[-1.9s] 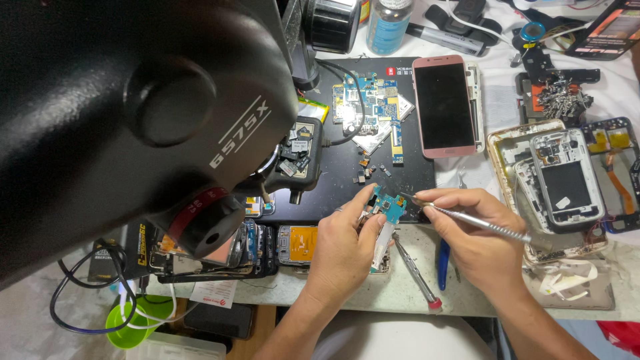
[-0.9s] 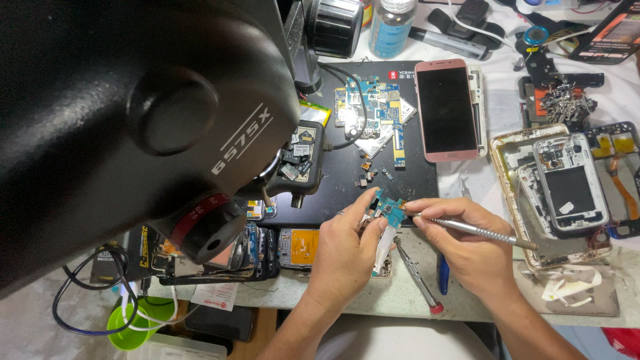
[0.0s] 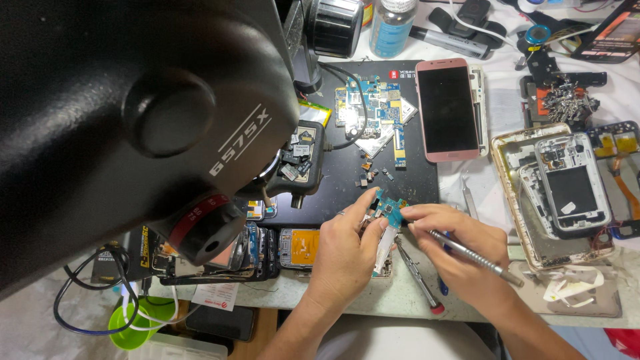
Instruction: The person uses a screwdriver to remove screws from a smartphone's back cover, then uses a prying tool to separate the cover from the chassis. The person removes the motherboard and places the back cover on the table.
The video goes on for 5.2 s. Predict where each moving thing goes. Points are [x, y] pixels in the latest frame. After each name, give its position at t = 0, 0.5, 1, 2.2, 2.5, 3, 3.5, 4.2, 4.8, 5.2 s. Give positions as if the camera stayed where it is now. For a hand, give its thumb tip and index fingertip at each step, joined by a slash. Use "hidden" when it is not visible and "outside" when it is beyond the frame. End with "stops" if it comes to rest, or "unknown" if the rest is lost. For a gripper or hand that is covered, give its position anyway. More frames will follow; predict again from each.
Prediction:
teal smartphone motherboard: [386, 230] [387, 231] [386, 231] [389, 228] [390, 229] [393, 236] [392, 238] [403, 247] stops
silver pen-shaped prying tool: [467, 253] [465, 226] [467, 194] [448, 171] [440, 168] [451, 162] [473, 244] [470, 283] [460, 293] [461, 295]
left hand: [383, 220]/[376, 190] [382, 221]/[377, 191] [383, 224]/[380, 194] [392, 223]/[386, 198] [396, 227]/[392, 202] [399, 232]/[398, 204] [388, 220]/[381, 201] [401, 234]/[386, 197] [401, 235]/[386, 200] [400, 235]/[385, 202]
right hand: [417, 233]/[419, 223] [417, 222]/[417, 216] [424, 208]/[424, 199] [417, 195]/[413, 185] [418, 193]/[411, 184] [423, 198]/[418, 184] [426, 237]/[436, 227] [418, 250]/[432, 239] [413, 250]/[428, 242] [412, 250]/[430, 245]

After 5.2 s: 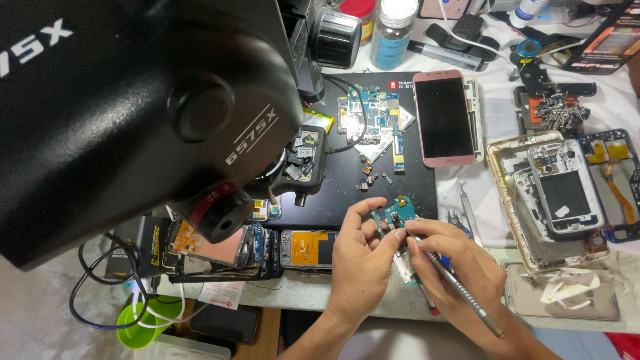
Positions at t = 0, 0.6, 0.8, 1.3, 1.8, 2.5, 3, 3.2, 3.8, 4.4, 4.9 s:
silver pen-shaped prying tool: [456, 285] [451, 291] [450, 290] [453, 288] [443, 303] [482, 258] [483, 234] [482, 231] [485, 221] [490, 223] [462, 207]
left hand: [399, 231]/[385, 202] [398, 231]/[384, 202] [398, 232]/[384, 203] [397, 231]/[383, 203] [401, 232]/[388, 202] [403, 234]/[390, 201] [395, 222]/[394, 195] [396, 223]/[399, 202] [396, 225]/[401, 213] stops
right hand: [410, 245]/[426, 238] [408, 247]/[420, 241] [408, 246]/[420, 240] [408, 247]/[421, 241] [408, 243]/[417, 241] [426, 239]/[434, 231] [432, 227]/[441, 222] [431, 226]/[440, 222] [441, 221]/[449, 216] [440, 224]/[448, 218] [437, 224]/[431, 216]

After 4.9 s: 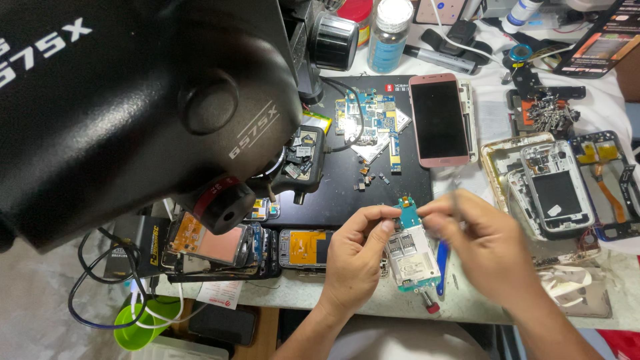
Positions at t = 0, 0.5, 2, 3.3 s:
teal smartphone motherboard: [409, 246] [404, 254] [353, 245] [378, 224]
silver pen-shaped prying tool: [456, 207] [428, 212] [381, 163] [477, 199]
left hand: [390, 223]/[399, 216] [392, 236]/[395, 213] [338, 227]/[337, 200] [359, 218]/[365, 210]
right hand: [432, 224]/[426, 217] [402, 229]/[404, 223] [382, 178]/[380, 164] [477, 211]/[471, 192]

